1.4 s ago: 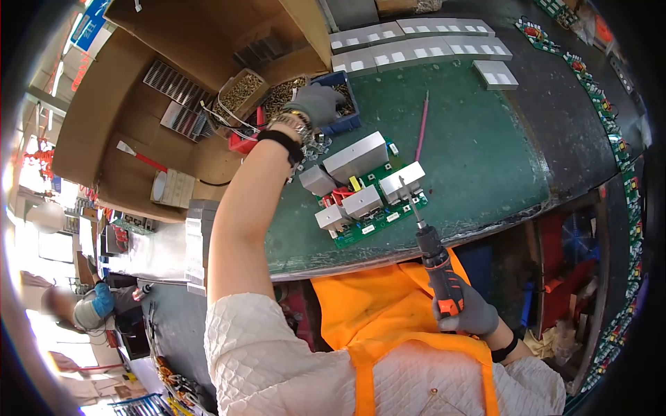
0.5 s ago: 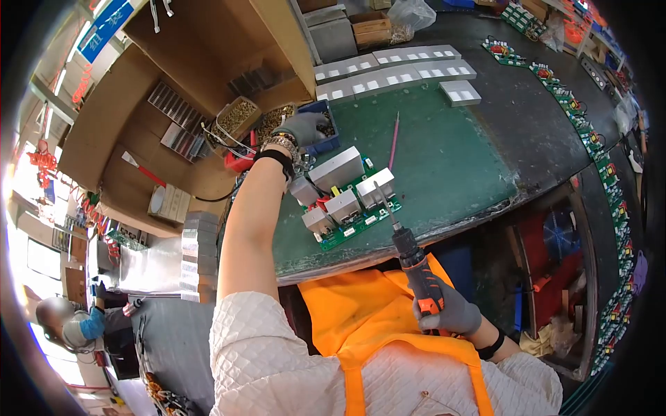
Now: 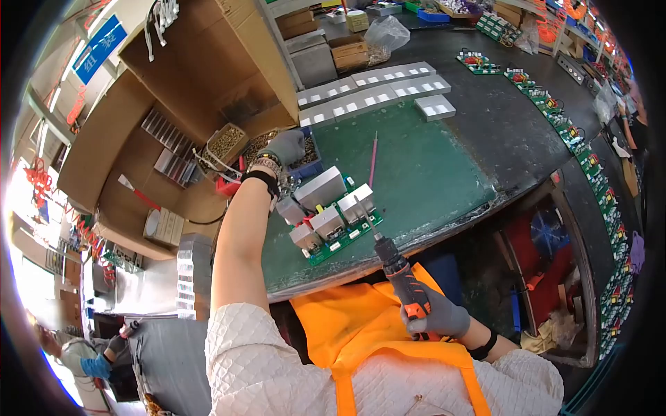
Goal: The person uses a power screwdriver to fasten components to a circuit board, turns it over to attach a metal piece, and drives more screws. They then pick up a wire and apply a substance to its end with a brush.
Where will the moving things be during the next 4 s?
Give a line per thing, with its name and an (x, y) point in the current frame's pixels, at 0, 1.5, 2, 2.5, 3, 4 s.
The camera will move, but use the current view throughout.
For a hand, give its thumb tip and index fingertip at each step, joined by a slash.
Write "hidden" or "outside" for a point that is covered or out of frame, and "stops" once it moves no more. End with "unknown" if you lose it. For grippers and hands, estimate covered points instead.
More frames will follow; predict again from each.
black and orange power screwdriver: (402, 279) (368, 314) (374, 311) (381, 295) (385, 296) (424, 287)
small brass screw: hidden (286, 273) (296, 269) (311, 227) (311, 225) hidden
left hand: (302, 153)/(300, 148) (279, 269)/(286, 268) (291, 265)/(296, 266) (270, 200)/(270, 196) (262, 198)/(257, 193) (364, 224)/(363, 219)
right hand: (407, 330)/(399, 295) (383, 354)/(376, 317) (389, 351)/(383, 317) (393, 343)/(386, 307) (399, 344)/(389, 305) (426, 320)/(421, 294)

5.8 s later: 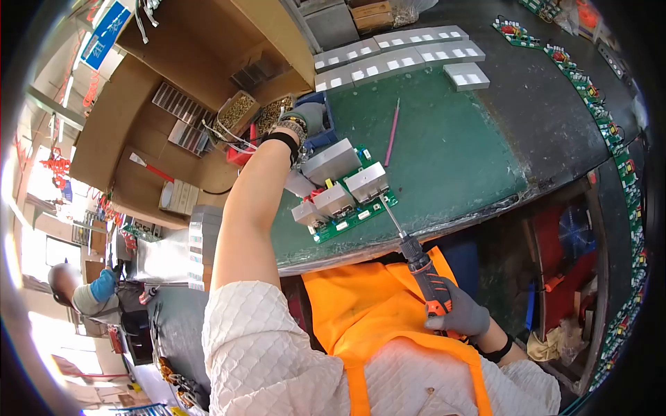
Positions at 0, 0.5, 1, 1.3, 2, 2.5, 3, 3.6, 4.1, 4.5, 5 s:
black and orange power screwdriver: (427, 278) (428, 276) (420, 276) (414, 274) (419, 281) (424, 289) (426, 281) (423, 278) (413, 277) (411, 275) (423, 273)
small brass screw: hidden hidden (341, 144) (346, 177) (356, 190) (359, 198) (373, 202) hidden hidden hidden hidden
left hand: (320, 128)/(325, 118) (313, 112)/(307, 106) (342, 129)/(342, 121) (349, 159)/(346, 151) (352, 178)/(347, 158) (357, 188)/(355, 169) (359, 210)/(361, 163) (361, 205)/(361, 161) (360, 202)/(361, 162) (369, 212)/(362, 166) (379, 208)/(358, 172)
right hand: (426, 326)/(426, 290) (423, 328)/(427, 284) (416, 332)/(420, 281) (410, 331)/(415, 281) (415, 335)/(418, 288) (436, 343)/(415, 305) (423, 320)/(427, 285) (421, 318)/(423, 287) (409, 314)/(411, 287) (416, 314)/(405, 291) (419, 312)/(421, 284)

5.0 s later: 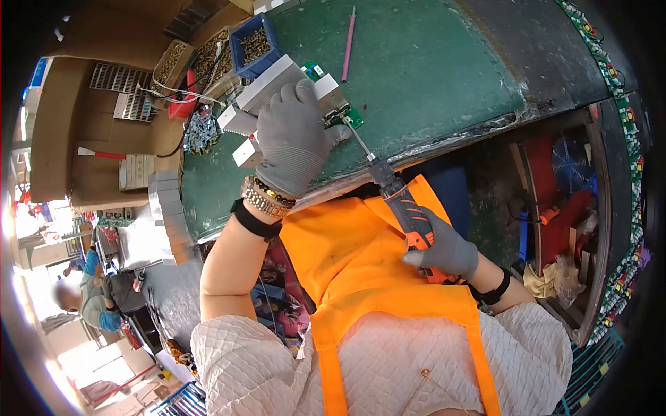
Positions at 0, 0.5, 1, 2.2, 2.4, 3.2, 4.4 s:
black and orange power screwdriver: (406, 210) (404, 205) (412, 233) hidden hidden hidden hidden
green circuit board with heat sinks: (286, 109) (286, 109) (278, 116) (243, 137) (248, 134) stops
black and white wires with yellow tips: (179, 96) (179, 96) (179, 96) (179, 96) (179, 96) (178, 95) (163, 87)
left hand: (340, 133)/(305, 92) (340, 131)/(307, 91) (316, 112)/(298, 86) (244, 187)/(259, 168) (244, 186)/(263, 166) (250, 188)/(263, 170) (251, 191)/(262, 174)
right hand: (405, 259)/(405, 222) (411, 256)/(403, 226) (422, 291)/(415, 238) (224, 49)/(220, 50) (215, 64)/(207, 64) (167, 101)/(182, 87) (139, 84)/(146, 76)

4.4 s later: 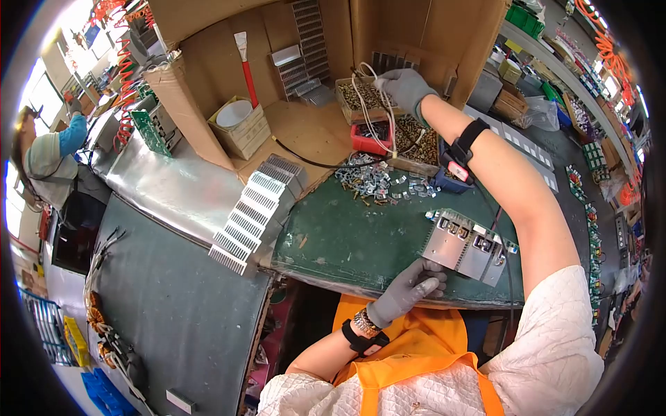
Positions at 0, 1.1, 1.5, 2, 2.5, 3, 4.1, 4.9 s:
green circuit board with heat sinks: (467, 245) (511, 309) stops
black and white wires with yellow tips: (377, 109) (398, 278) (423, 315) (425, 327) (399, 331) (377, 332) (439, 338) (447, 361)
left hand: (434, 280)/(439, 271) (383, 293)/(407, 259) (416, 327)/(414, 304) (386, 331)/(406, 315) (369, 309)/(381, 304) (332, 289)/(351, 284) (441, 343)/(439, 338) (465, 330)/(465, 320)
right hand: (376, 83)/(379, 83) (413, 256)/(408, 247) (442, 312)/(434, 302) (466, 354)/(446, 345) (452, 374)/(438, 370) (436, 373)/(430, 368) (485, 321)/(486, 311) (476, 327)/(471, 318)

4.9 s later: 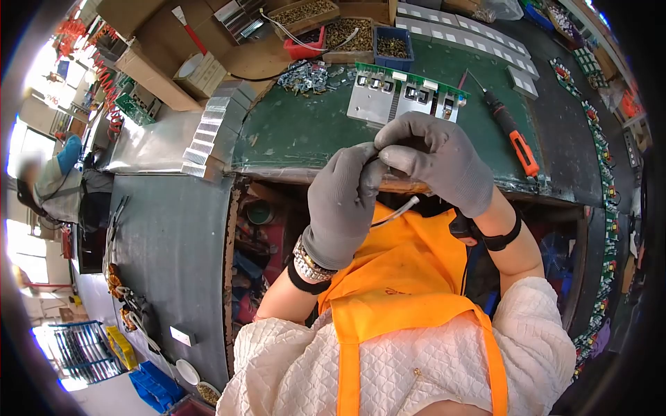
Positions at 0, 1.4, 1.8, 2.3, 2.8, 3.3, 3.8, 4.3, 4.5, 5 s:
black and white wires with yellow tips: (382, 216) (361, 233) (316, 218) (271, 172) (257, 191) (248, 182) (257, 187) (253, 177) (254, 177) (284, 219)
red-handled brush: (191, 32) (191, 32) (191, 32) (191, 32) (185, 22) (228, 27) (248, 12) (263, 4) (268, 1) outside
left hand: (378, 161)/(372, 147) (360, 176)/(368, 181) (313, 144)/(314, 135) (259, 140)/(265, 141) (247, 144)/(255, 145) (241, 127)/(249, 129) (249, 125)/(256, 129) (246, 122)/(254, 127) (247, 119)/(253, 123) (287, 114)/(289, 118)
right hand: (388, 152)/(379, 144) (370, 148)/(379, 139) (310, 118)/(320, 113) (204, 47)/(206, 43) (191, 14)/(167, 14) (199, 35)/(218, 59) (209, 45)/(230, 59) (224, 18)/(248, 40) (229, 15)/(253, 36) (223, 6)/(217, 10)

